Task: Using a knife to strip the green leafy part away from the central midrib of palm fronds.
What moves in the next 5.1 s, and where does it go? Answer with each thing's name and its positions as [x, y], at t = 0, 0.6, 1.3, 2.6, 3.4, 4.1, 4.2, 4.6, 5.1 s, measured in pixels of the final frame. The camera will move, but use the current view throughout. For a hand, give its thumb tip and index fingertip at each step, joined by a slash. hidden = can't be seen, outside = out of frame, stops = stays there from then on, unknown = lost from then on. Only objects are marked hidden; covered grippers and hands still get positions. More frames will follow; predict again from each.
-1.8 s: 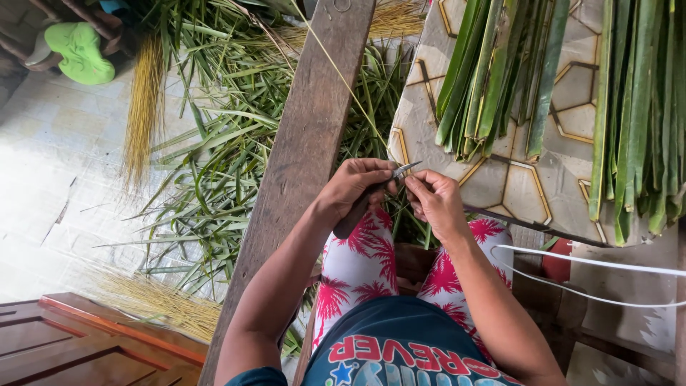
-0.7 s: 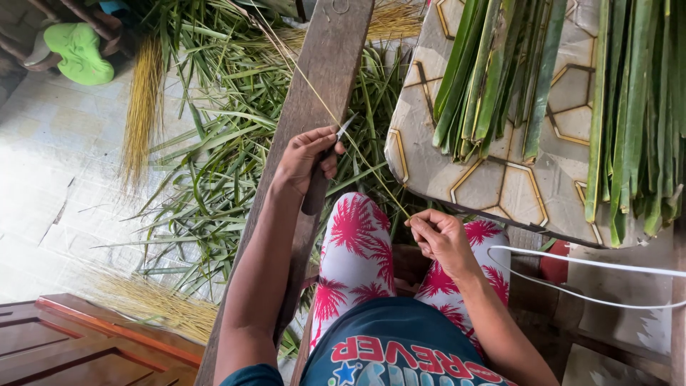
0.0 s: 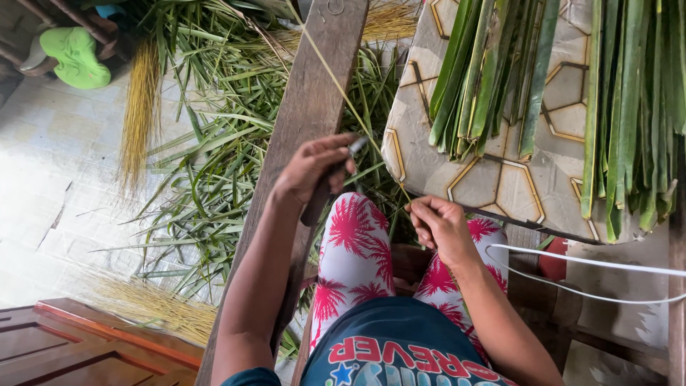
small knife with dark wooden handle: [329, 179] [354, 194] [306, 168] [346, 188] [322, 177] [349, 198] [346, 192] [318, 172] [344, 197]
thin palm leaf midrib: [347, 102] [346, 96] [317, 118] [339, 101] [350, 114] [361, 123] [360, 125] [341, 132] [358, 129]
left hand: [343, 152]/[352, 139] [375, 172]/[382, 163] [314, 136]/[318, 126] [365, 167]/[371, 158] [333, 147]/[340, 135] [372, 178]/[379, 171] [368, 173]/[375, 165] [327, 144]/[332, 132] [363, 174]/[374, 165]
right hand: [416, 204]/[411, 210] [402, 186]/[398, 191] [407, 219]/[405, 226] [398, 193]/[393, 200] [405, 203]/[400, 210] [399, 194]/[394, 202] [400, 198]/[395, 205] [402, 218]/[397, 226] [404, 205]/[398, 211]

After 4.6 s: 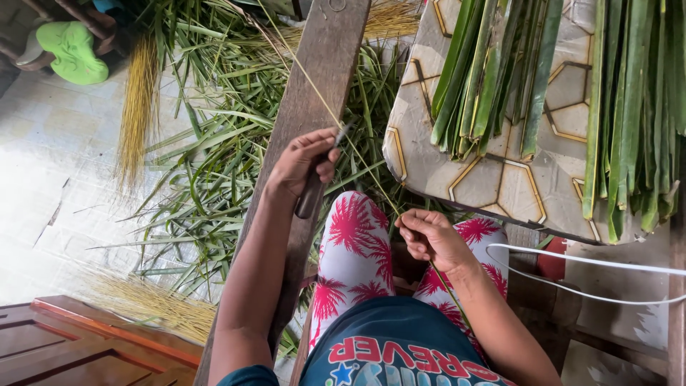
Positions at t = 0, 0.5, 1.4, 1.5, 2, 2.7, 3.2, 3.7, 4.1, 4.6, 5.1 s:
small knife with dark wooden handle: [319, 169] [346, 195] [316, 169] [330, 176] [352, 188] [369, 187] [368, 187] [362, 184] [352, 175] [334, 166] [317, 157]
thin palm leaf midrib: [343, 129] [361, 126] [324, 119] [334, 106] [339, 76] [326, 72] [333, 73] [326, 74] [321, 77] [311, 81] [295, 84]
left hand: [329, 141]/[335, 129] [365, 172]/[376, 163] [323, 137]/[326, 130] [341, 148]/[346, 140] [371, 164]/[379, 156] [387, 162]/[391, 154] [385, 163]/[389, 155] [380, 160]/[386, 153] [371, 153]/[375, 144] [346, 139]/[351, 130] [320, 129]/[322, 118]
right hand: [404, 216]/[398, 224] [406, 203]/[400, 209] [403, 217]/[396, 221] [404, 202]/[396, 207] [397, 162]/[391, 167] [396, 162]/[394, 169] [396, 162]/[393, 167] [395, 163]/[391, 165] [395, 167]/[389, 166] [394, 170]/[388, 170] [393, 175]/[386, 173]

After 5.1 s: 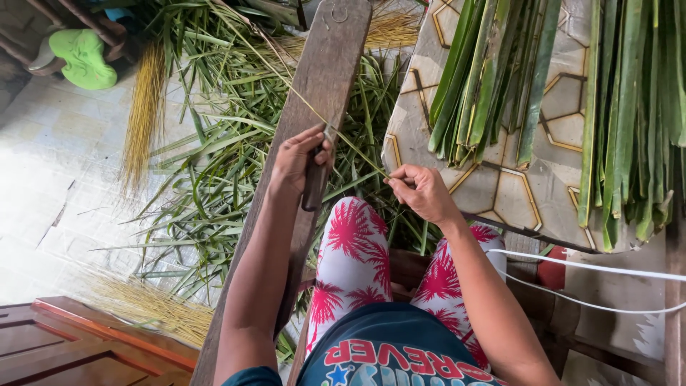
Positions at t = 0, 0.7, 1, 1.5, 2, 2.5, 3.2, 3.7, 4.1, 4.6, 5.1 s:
small knife with dark wooden handle: [317, 164] [280, 148] [344, 192] [348, 190] [297, 160] [350, 193] [363, 200] [358, 197] [339, 183] [306, 159] [279, 158]
thin palm leaf midrib: [297, 93] [260, 98] [309, 83] [295, 85] [263, 94] [307, 81] [302, 81] [293, 85] [285, 89] [256, 93] [244, 86]
left hand: [321, 137]/[323, 127] [273, 126]/[271, 113] [361, 167]/[367, 154] [367, 166]/[372, 158] [296, 132]/[299, 124] [365, 166]/[369, 155] [382, 176]/[388, 167] [377, 174]/[381, 167] [350, 157]/[353, 148] [307, 132]/[308, 125] [274, 132]/[275, 123]

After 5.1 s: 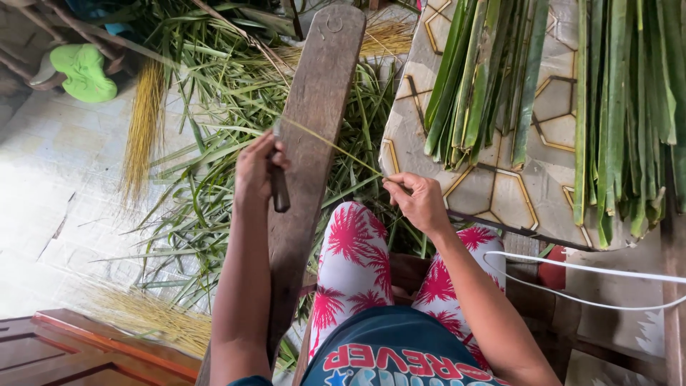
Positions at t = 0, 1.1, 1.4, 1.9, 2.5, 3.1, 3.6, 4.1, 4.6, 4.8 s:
small knife with dark wooden handle: [278, 164] [341, 192] [359, 200] [337, 183] [273, 161] [361, 203] [333, 180] [303, 171] [300, 179] [350, 201]
thin palm leaf midrib: [242, 94] [274, 91] [271, 90] [281, 92] [247, 115] [290, 91] [282, 91] [266, 98] [291, 97] [291, 93]
left hand: [272, 138]/[273, 130] [355, 162]/[358, 155] [377, 175]/[380, 171] [345, 156]/[348, 150] [269, 136]/[270, 127] [378, 178]/[382, 170] [341, 153]/[344, 144] [302, 140]/[305, 130] [304, 138]/[310, 146] [368, 175]/[372, 165]

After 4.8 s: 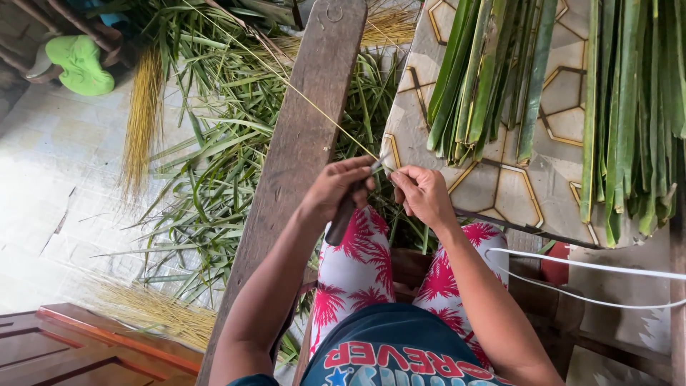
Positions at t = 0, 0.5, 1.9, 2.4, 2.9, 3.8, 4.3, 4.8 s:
small knife with dark wooden handle: [350, 197] [355, 198] [356, 187] [358, 186] [374, 196] [357, 179] [364, 180] [350, 183]
thin palm leaf midrib: [289, 86] [289, 86] [313, 92] [355, 79] [450, 75] [532, 115] [506, 152] [479, 189]
left hand: [368, 170]/[373, 160] [373, 171]/[376, 165] [368, 161]/[369, 159] [374, 165]/[375, 171] [399, 186]/[404, 186] [388, 172]/[383, 140] [376, 169]/[381, 161] [356, 164]/[362, 161]
right hand: [394, 175]/[388, 185] [393, 176]/[388, 186] [388, 208]/[389, 185] [605, 332]/[589, 328] [603, 79]/[581, 62] [574, 115]/[548, 101] unknown

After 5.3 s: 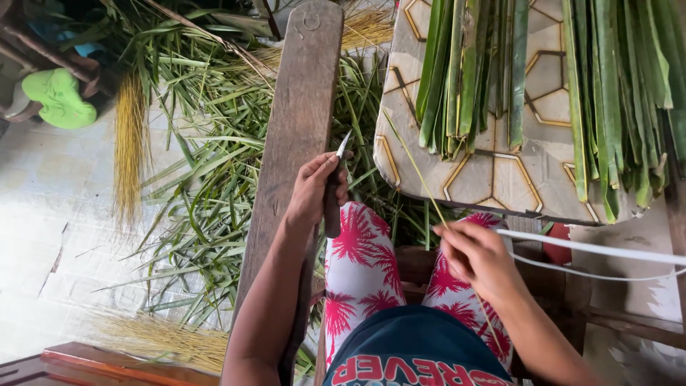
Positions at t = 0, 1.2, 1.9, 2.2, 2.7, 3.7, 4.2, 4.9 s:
small knife with dark wooden handle: [332, 183] [330, 193] [316, 186] [316, 186] [317, 182] [329, 195] [302, 183] [329, 197]
thin palm leaf midrib: [442, 220] [405, 228] [407, 251] [408, 248] [408, 254] [407, 241] [407, 256] [409, 242]
left hand: [337, 158]/[345, 158] [342, 172]/[350, 161] [330, 164]/[333, 148] [332, 163]/[332, 144] [325, 154]/[330, 145] [344, 173]/[351, 162] [311, 156]/[316, 144] [347, 174]/[354, 164]
right hand: [447, 237]/[434, 233] [376, 189]/[370, 189] [375, 202]/[367, 204] [376, 202]/[370, 204] [374, 203]/[367, 205] [377, 193]/[369, 196] [375, 211]/[366, 212] [378, 195]/[370, 196]

